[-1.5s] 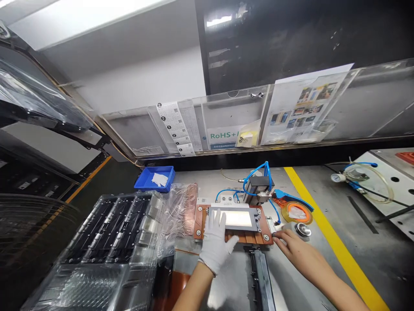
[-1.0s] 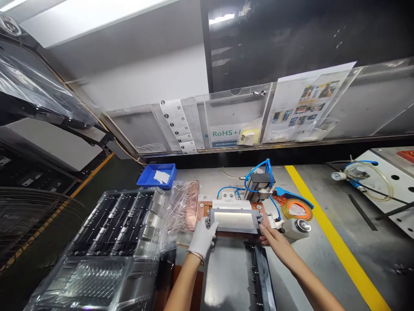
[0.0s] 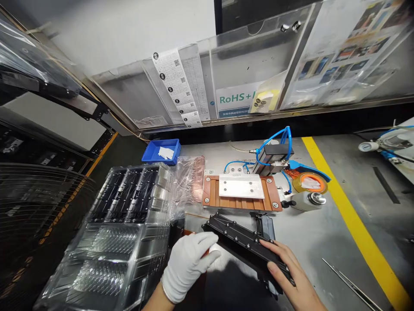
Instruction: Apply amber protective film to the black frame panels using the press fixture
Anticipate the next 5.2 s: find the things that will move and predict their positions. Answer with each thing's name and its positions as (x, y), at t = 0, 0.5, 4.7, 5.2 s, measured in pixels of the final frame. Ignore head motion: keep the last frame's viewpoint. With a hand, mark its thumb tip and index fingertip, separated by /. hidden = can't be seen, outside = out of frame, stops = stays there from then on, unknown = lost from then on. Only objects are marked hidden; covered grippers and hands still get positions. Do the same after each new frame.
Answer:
black frame panel: (246, 247) (236, 248) (108, 244) (108, 244)
large amber film sheet: (186, 242) (186, 242) (192, 267) (196, 273)
left hand: (216, 249)/(216, 236) (240, 265)/(243, 254) unknown
right hand: (269, 261)/(261, 243) (255, 257)/(248, 243) (209, 279)/(200, 279) (210, 285)/(203, 276)

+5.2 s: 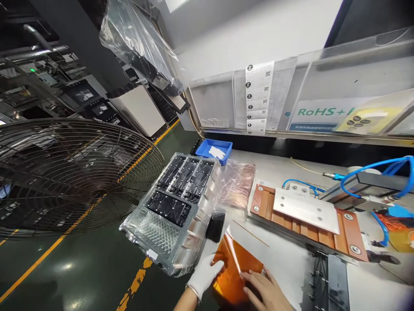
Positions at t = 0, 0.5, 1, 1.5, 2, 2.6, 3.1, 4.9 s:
large amber film sheet: (235, 268) (261, 265) (268, 291) (270, 284) (244, 272) (257, 259) stops
amber film strip: hidden hidden hidden (328, 262) (357, 262) (317, 258) (314, 216) (306, 207)
right hand: (245, 287)/(239, 275) (258, 267)/(253, 254) (273, 269)/(264, 268) (381, 255)/(373, 254) (369, 254)/(365, 256) (352, 254)/(341, 268) (348, 217)/(353, 237) (380, 299)/(363, 289)

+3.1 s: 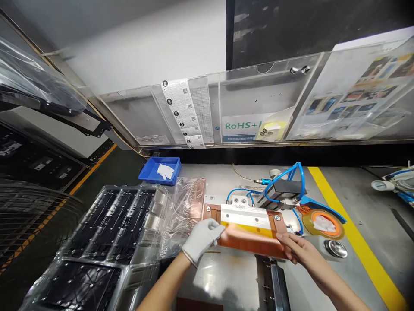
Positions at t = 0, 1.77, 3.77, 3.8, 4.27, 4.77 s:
black frame panel: (274, 287) (274, 287) (274, 287) (274, 287) (274, 287) (245, 222)
amber film strip: (252, 238) (247, 226) hidden hidden hidden hidden
left hand: (224, 227)/(220, 233) (222, 242)/(220, 250) (246, 252)/(247, 241) (246, 251)/(248, 240) (259, 254)/(248, 222) unknown
right hand: (276, 234)/(283, 251) (312, 308)/(300, 294) unknown

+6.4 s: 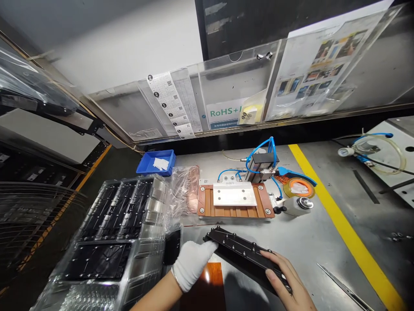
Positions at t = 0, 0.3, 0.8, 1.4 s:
black frame panel: (247, 257) (233, 260) (239, 264) (221, 265)
right hand: (269, 269)/(261, 254) (254, 265)/(248, 254) (257, 266)/(250, 258) (243, 268)/(236, 259)

